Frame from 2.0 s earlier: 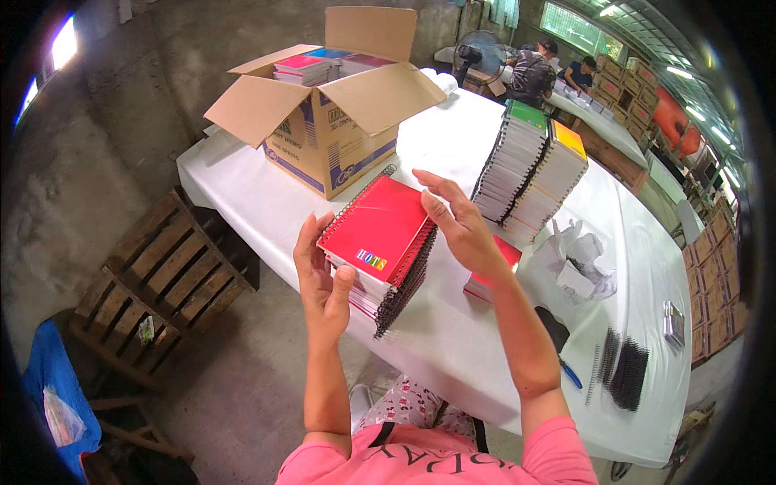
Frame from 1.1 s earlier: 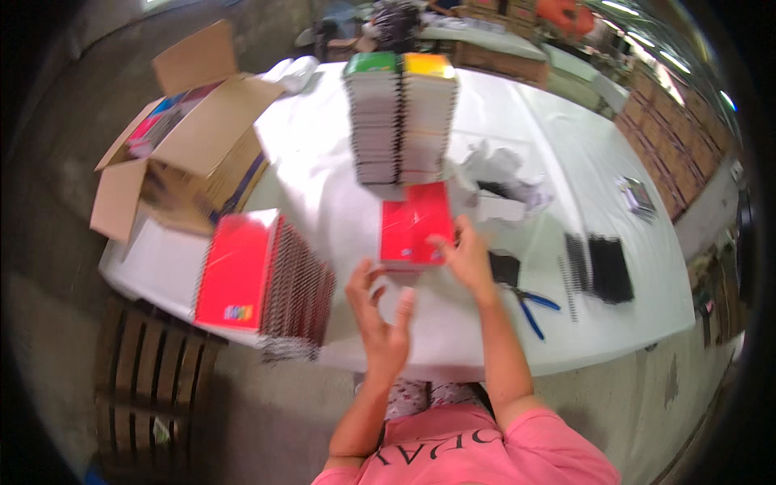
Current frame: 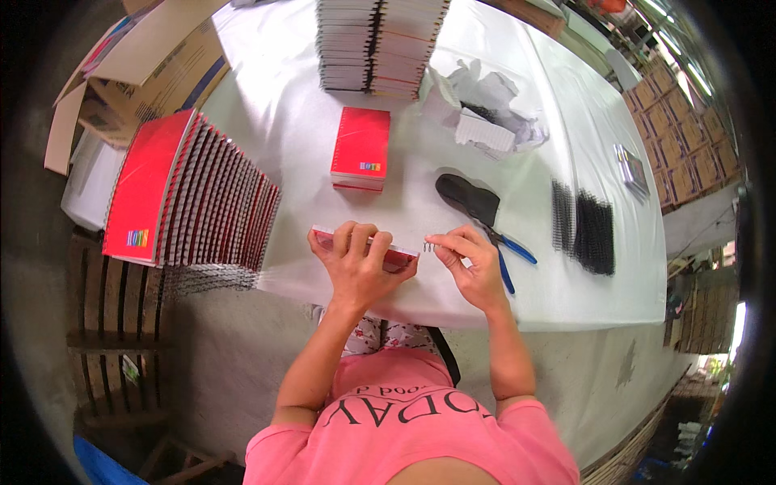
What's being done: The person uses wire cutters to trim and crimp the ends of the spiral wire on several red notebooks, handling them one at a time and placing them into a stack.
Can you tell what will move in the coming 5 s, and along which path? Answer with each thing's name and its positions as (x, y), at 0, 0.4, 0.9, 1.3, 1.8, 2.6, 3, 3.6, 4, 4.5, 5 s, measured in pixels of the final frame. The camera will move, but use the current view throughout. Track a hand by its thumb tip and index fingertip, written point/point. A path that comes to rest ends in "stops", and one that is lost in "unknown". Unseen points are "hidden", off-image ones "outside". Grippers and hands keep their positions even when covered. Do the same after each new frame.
black rubber pad: (468, 198) (468, 198) (468, 198) (468, 198) (468, 245) (433, 204) (435, 159) stops
red notebook: (365, 250) (365, 248) (367, 249) (368, 252) (374, 255) (375, 244) stops
black spiral wire coil: (436, 249) (429, 261) (427, 261) (443, 277) (444, 267) (447, 269) (416, 237) (431, 239) (434, 237) (440, 232) (432, 247)
left hand: (409, 253)/(387, 244) (407, 257)/(393, 239) (403, 260)/(386, 243) (404, 264)/(381, 248) (409, 267)/(373, 252) (406, 261)/(377, 242) (409, 244)/(381, 236) (406, 248)/(381, 234) (403, 246)/(384, 233) (402, 247)/(385, 230) (394, 246)/(384, 234)
right hand: (438, 251)/(431, 236) (431, 253)/(421, 251) (417, 271)/(419, 249) (444, 252)/(429, 234) (446, 237)/(440, 234) (442, 221)/(435, 202) (421, 242)/(427, 234) (435, 243)/(441, 239) (436, 251)/(434, 238) (418, 245)/(408, 216) (396, 248)/(402, 200)

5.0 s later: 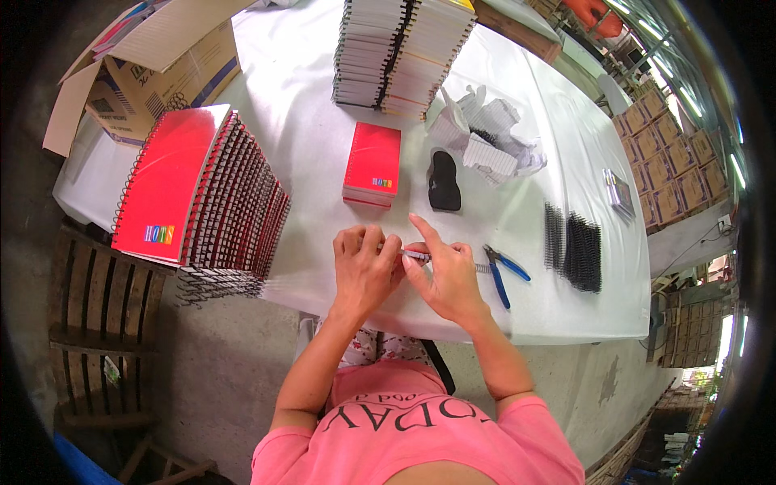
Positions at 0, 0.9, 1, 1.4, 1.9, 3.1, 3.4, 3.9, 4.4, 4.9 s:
blue-handled wire cutters: (501, 268) (501, 268) (501, 268) (501, 268) (501, 268) (501, 268) (497, 272) (456, 286) (430, 313) (498, 284)
black rubber pad: (444, 179) (454, 237) (445, 279) (435, 269) (456, 272) (489, 207) (505, 217) stops
red notebook: (386, 256) (388, 263) (388, 263) (391, 256) (395, 255) (403, 264) (407, 241) (414, 232) stops
black spiral wire coil: (446, 262) (458, 295) (455, 304) (461, 298) (447, 281) (416, 263) (422, 232) (428, 232) (437, 230) (433, 200)
left hand: (399, 261)/(393, 249) (412, 281)/(384, 255) (412, 278)/(384, 253) (414, 273)/(391, 252) (413, 272)/(385, 240) (390, 252)/(375, 235) (402, 248)/(398, 230) (406, 264)/(413, 236) (412, 265)/(413, 243) (344, 244)/(345, 212)
right hand: (406, 263)/(414, 217) (454, 256)/(449, 242) (442, 277)/(435, 259) (444, 272)/(441, 258) (443, 264)/(433, 254) (499, 220)/(501, 203) (492, 282)/(512, 258) (435, 307)/(434, 279) (443, 326)/(423, 289) (470, 280)/(489, 236)

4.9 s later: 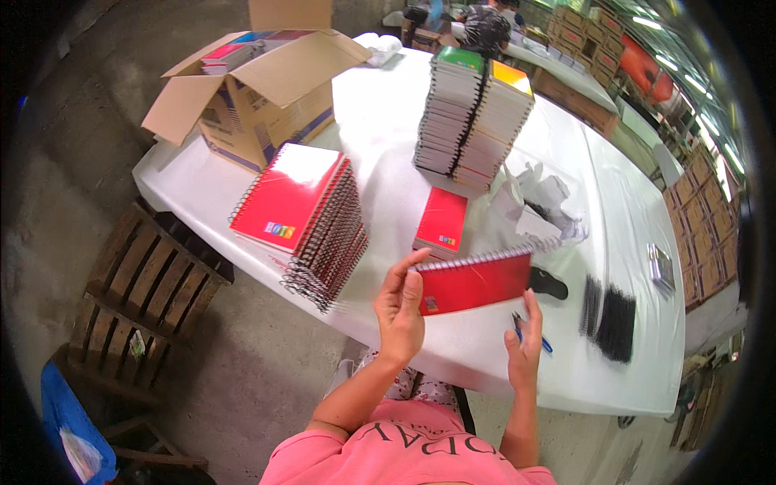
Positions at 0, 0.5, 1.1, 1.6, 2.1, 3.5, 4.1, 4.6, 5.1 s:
red notebook: (473, 283) (395, 121) (289, 188) stops
red notebook: (441, 219) (441, 219) (441, 219) (441, 219) (441, 219) (422, 320) (431, 307) (435, 309) (437, 311)
black spiral wire coil: (487, 257) (391, 129) (322, 186) (323, 207) (319, 200) stops
black spiral wire coil: hidden hidden hidden hidden hidden (592, 311) (497, 319) (484, 335) (496, 353)
left hand: (414, 276)/(418, 253) (207, 251)/(187, 212) (218, 228)/(250, 187) (201, 217)/(251, 179) (200, 210)/(231, 184) (458, 341)/(439, 319) (464, 322)/(447, 308) (467, 327)/(450, 303) (462, 332)/(445, 309)
right hand: (509, 332)/(531, 296) (414, 78)/(404, 46) (330, 136)/(324, 112) (342, 143)/(344, 127) (349, 146)/(347, 140) (604, 305)/(607, 297) (489, 323)/(486, 311) (478, 332)/(474, 313) (503, 328)/(490, 307)

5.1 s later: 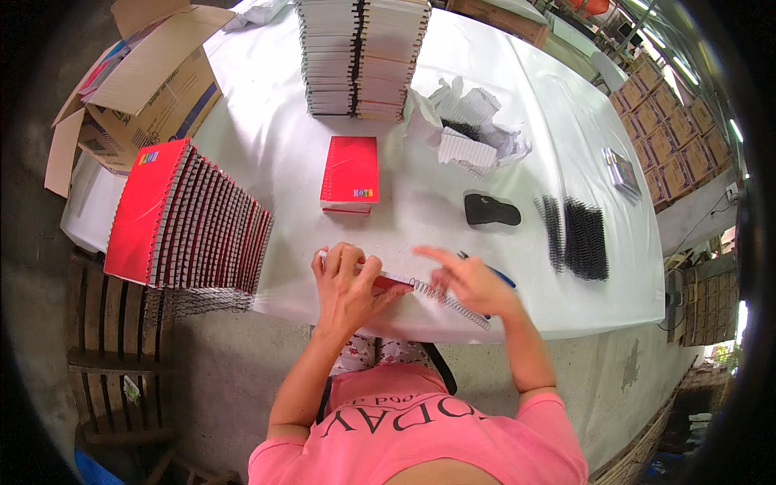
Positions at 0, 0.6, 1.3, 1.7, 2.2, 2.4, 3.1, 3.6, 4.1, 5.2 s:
blue-handled wire cutters: (497, 274) (497, 274) (497, 274) (497, 274) (497, 274) (497, 274) (421, 290) (412, 312) (478, 264) (487, 272)
black rubber pad: (491, 211) (427, 278) (412, 280) (415, 237) (391, 234) (477, 198) stops
red notebook: (367, 273) (372, 283) (364, 265) (383, 276) (383, 271) (386, 273) (381, 231) (372, 231) (355, 224) (145, 212)
black spiral wire coil: (449, 303) (451, 312) (442, 300) (409, 279) (395, 269) (400, 271) (395, 231) (390, 231) (350, 217) (105, 213)
left hand: (403, 289)/(374, 270) (403, 296)/(373, 275) (400, 281)/(354, 247) (400, 279)/(350, 244) (396, 274)/(349, 239) (378, 266)/(357, 245) (384, 266)/(370, 257) (382, 269)/(369, 264) (335, 269)/(304, 262) (98, 259)/(118, 215)
right hand: (450, 274)/(428, 253) (432, 286)/(420, 274) (427, 269)/(408, 257) (410, 258)/(393, 244) (421, 236)/(402, 222) (488, 234)/(494, 201) (414, 313)/(413, 279) (406, 331)/(399, 292) (465, 278)/(478, 248) (180, 129)/(176, 125)

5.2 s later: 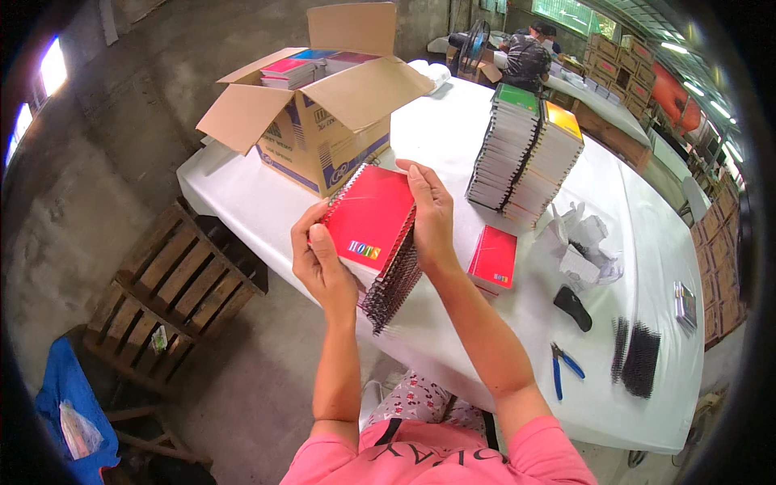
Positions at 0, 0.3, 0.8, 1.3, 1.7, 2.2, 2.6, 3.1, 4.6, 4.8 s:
black rubber pad: (572, 308) (572, 308) (572, 308) (572, 308) (572, 308) (572, 308) (572, 308) (572, 308) (519, 361) (530, 357)
red notebook: (493, 257) (493, 257) (489, 265) (474, 332) (472, 331) (470, 332) (473, 329) (476, 329) (478, 333) (481, 335)
black spiral wire coil: hidden hidden hidden hidden (625, 349) (532, 346) (529, 343) (525, 352) (535, 381) (527, 372)
left hand: (303, 227)/(323, 203) (236, 343)/(210, 289) (489, 277)/(479, 263) (481, 339)/(481, 332) (498, 343)/(488, 328) (500, 343)/(488, 332) (499, 344)/(491, 329) (500, 350)/(486, 322) (493, 352)/(480, 326) (493, 346)/(478, 318)
right hand: (411, 171)/(396, 163) (500, 234)/(527, 219) (491, 296)/(507, 284) (617, 347)/(627, 332) (633, 343)/(639, 321) (540, 346)/(536, 334) (516, 347)/(518, 334) (519, 348)/(518, 330) (518, 350)/(508, 335) (518, 341)/(513, 329)

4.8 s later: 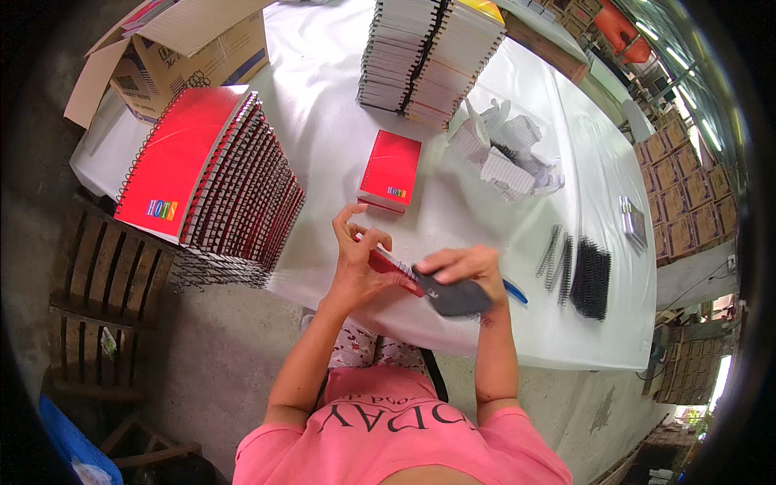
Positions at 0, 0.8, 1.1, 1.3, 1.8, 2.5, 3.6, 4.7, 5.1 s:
blue-handled wire cutters: (514, 291) (514, 291) (514, 291) (514, 291) (449, 301) (424, 307) hidden (511, 297) (511, 297)
black rubber pad: (453, 293) (389, 261) (455, 211) (483, 214) stops
red notebook: (390, 266) (396, 267) (402, 270) (402, 267) (405, 237) (402, 234) (182, 139) (174, 163) (174, 163)
black spiral wire coil: (455, 306) (433, 289) (416, 264) (416, 255) (418, 233) (416, 228) hidden (212, 167) (212, 167)
left hand: (409, 277)/(383, 246) (409, 286)/(371, 232) (395, 260)/(371, 236) (385, 256)/(378, 246) (395, 260)/(395, 238) (385, 252)/(375, 232) (117, 243)/(111, 196) (90, 260)/(118, 174) outside
right hand: (437, 270)/(427, 257) (413, 257)/(392, 241) (473, 234)/(468, 209) (495, 286)/(511, 258) (432, 320)/(444, 280) (420, 321)/(417, 287) (112, 140)/(79, 127) (274, 66)/(270, 58) (400, 185)/(427, 176)

